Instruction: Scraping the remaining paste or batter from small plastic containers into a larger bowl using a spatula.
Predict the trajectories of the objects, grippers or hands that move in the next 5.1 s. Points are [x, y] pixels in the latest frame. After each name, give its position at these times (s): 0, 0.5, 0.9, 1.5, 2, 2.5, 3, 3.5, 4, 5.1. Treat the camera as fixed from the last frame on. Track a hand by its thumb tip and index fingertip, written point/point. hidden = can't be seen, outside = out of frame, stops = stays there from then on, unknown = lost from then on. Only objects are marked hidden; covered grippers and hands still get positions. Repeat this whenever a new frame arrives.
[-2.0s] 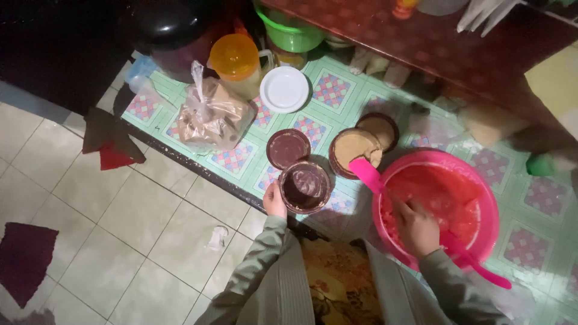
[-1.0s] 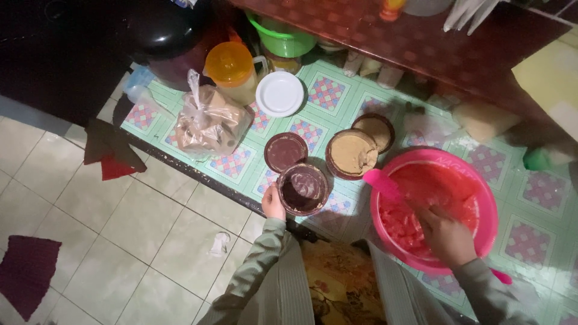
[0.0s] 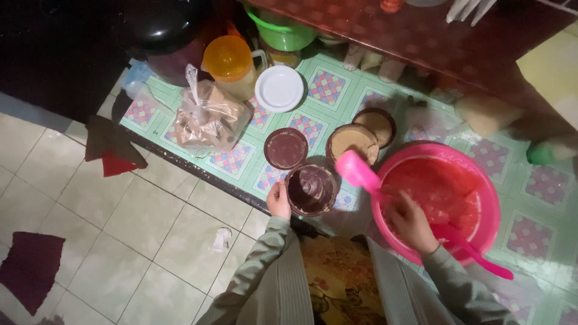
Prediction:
pink spatula: [372, 185] [338, 196] [336, 194] [331, 188] [328, 201] [323, 202] [317, 197] [336, 192] [348, 190] [379, 181]
left hand: [282, 182]/[287, 188] [297, 183]/[292, 198] [298, 182]/[293, 198] [308, 179]/[299, 192] [301, 181]/[295, 196] [297, 181]/[292, 197] [291, 181]/[289, 196] [279, 181]/[282, 195] [277, 177]/[280, 182] [273, 177]/[280, 186]
right hand: [383, 204]/[388, 193] [346, 210]/[341, 201] [346, 204]/[338, 198] [341, 199]/[336, 197] [338, 210]/[341, 212] [329, 203]/[325, 207] [319, 196]/[313, 193] [349, 201]/[336, 192] [365, 203]/[364, 199] [394, 211]/[390, 199]

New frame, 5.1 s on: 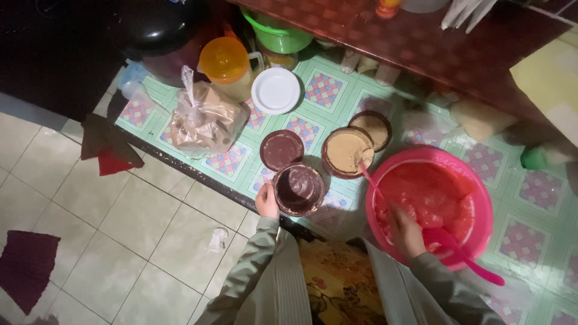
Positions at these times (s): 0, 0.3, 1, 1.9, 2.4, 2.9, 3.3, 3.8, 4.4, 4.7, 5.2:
pink spatula: [375, 186] [382, 183] [396, 188] [372, 196] [340, 210] [328, 201] [315, 210] [328, 198] [323, 199] [324, 207] [308, 207]
nearly empty brown plastic container: [299, 189] [299, 188] [299, 189] [301, 191] [306, 194] [313, 198] [314, 197] [317, 198] [318, 198] [315, 198] [310, 195]
left hand: [269, 181]/[276, 189] [270, 182]/[276, 190] [271, 181]/[277, 190] [275, 182]/[281, 192] [279, 185]/[283, 194] [293, 188]/[288, 202] [293, 189]/[288, 203] [300, 188]/[292, 201] [304, 187]/[295, 200] [295, 186]/[289, 201] [285, 187]/[283, 202]
right hand: [390, 217]/[386, 205] [393, 209]/[391, 196] [419, 206]/[416, 193] [395, 215]/[390, 204] [348, 225]/[349, 215] [337, 214]/[340, 212] [323, 216]/[324, 217] [335, 205]/[334, 206] [337, 200]/[337, 207] [331, 214]/[326, 210] [313, 209]/[308, 204]

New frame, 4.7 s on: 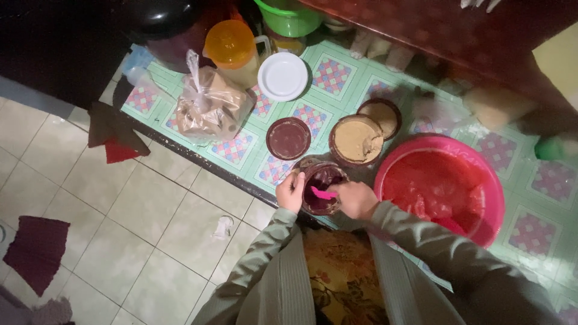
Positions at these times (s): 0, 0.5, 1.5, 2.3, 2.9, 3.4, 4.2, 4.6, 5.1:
pink spatula: [331, 195] [315, 195] [329, 187] [320, 180] [322, 185] [351, 181] [381, 164] [387, 169] [410, 173]
left hand: [302, 174]/[296, 189] [291, 175]/[289, 190] [284, 172]/[288, 183] stops
right hand: [338, 202]/[333, 199] [320, 197]/[315, 193] [333, 195]/[334, 193] [324, 181]/[324, 186] [326, 187]/[323, 184] [366, 199]/[363, 187] [397, 187]/[388, 172] [403, 191]/[396, 176] [429, 194]/[425, 181]

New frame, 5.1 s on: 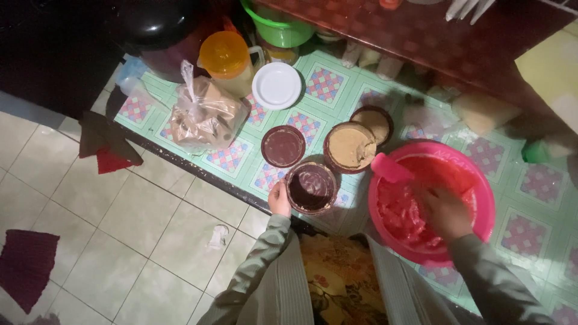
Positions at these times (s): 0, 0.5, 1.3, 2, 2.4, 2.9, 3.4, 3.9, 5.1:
pink spatula: [404, 178] [399, 162] [386, 168] [381, 155] [392, 164] [379, 167] [389, 177] [393, 180] [358, 190]
left hand: [284, 178]/[290, 187] [282, 179]/[289, 188] [283, 178]/[290, 186] [283, 178]/[289, 186] [283, 179]/[289, 185] [283, 178]/[290, 186] [283, 178]/[289, 185] [282, 179]/[289, 186] [305, 157]/[297, 168]
right hand: [423, 199]/[419, 186] [400, 180]/[404, 177] [392, 185]/[390, 192] [389, 156]/[395, 154] [402, 170]/[401, 172] [384, 180]/[385, 171] [396, 189]/[396, 187] [399, 193]/[399, 195] [370, 206]/[369, 197]

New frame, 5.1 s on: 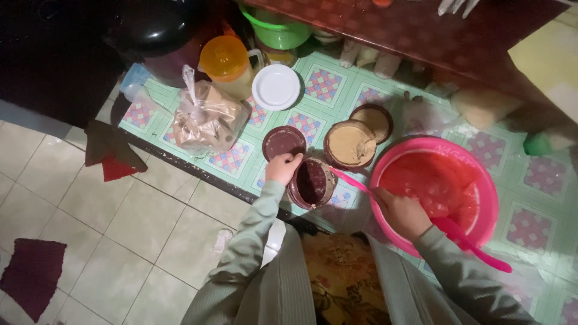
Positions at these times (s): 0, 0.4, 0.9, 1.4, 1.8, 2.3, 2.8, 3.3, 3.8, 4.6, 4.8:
pink spatula: [359, 186] [358, 179] [352, 177] [352, 178] [352, 179] [362, 187] [359, 183] [350, 174] [353, 176] [360, 191] [363, 191]
left hand: [305, 155]/[298, 167] [315, 155]/[306, 165] [318, 158]/[308, 167] [313, 156]/[303, 168] [315, 157]/[304, 169] [313, 157]/[304, 169] [312, 159]/[304, 170] [314, 159]/[303, 170] [317, 161]/[306, 172] [312, 162]/[303, 175] [303, 161]/[296, 174]
right hand: [372, 201]/[370, 193] [370, 191]/[367, 182] [376, 189]/[362, 177] [378, 191]/[360, 175] [372, 194]/[362, 181] [372, 201]/[368, 192] [372, 198]/[366, 188] [376, 186]/[357, 173] [363, 186]/[374, 187] [372, 197]/[372, 200] [373, 195]/[366, 193]

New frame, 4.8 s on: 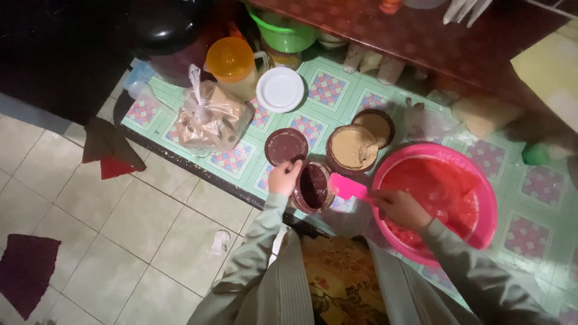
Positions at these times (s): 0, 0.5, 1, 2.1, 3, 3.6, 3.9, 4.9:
pink spatula: [365, 194] [370, 187] [363, 200] [346, 215] [335, 204] [345, 197] [393, 162] [391, 180]
left hand: [305, 163]/[297, 176] [279, 176]/[286, 184] [285, 177]/[287, 189] [298, 176]/[292, 192] [290, 179]/[288, 193] [291, 179]/[288, 194] [284, 176]/[286, 187] [281, 178]/[288, 187]
right hand: [375, 199]/[367, 196] [382, 194]/[375, 194] [375, 207]/[367, 202] [352, 218]/[353, 221] [343, 205]/[342, 211] [355, 195]/[360, 205] [396, 184]/[400, 186] [410, 192]/[409, 188]

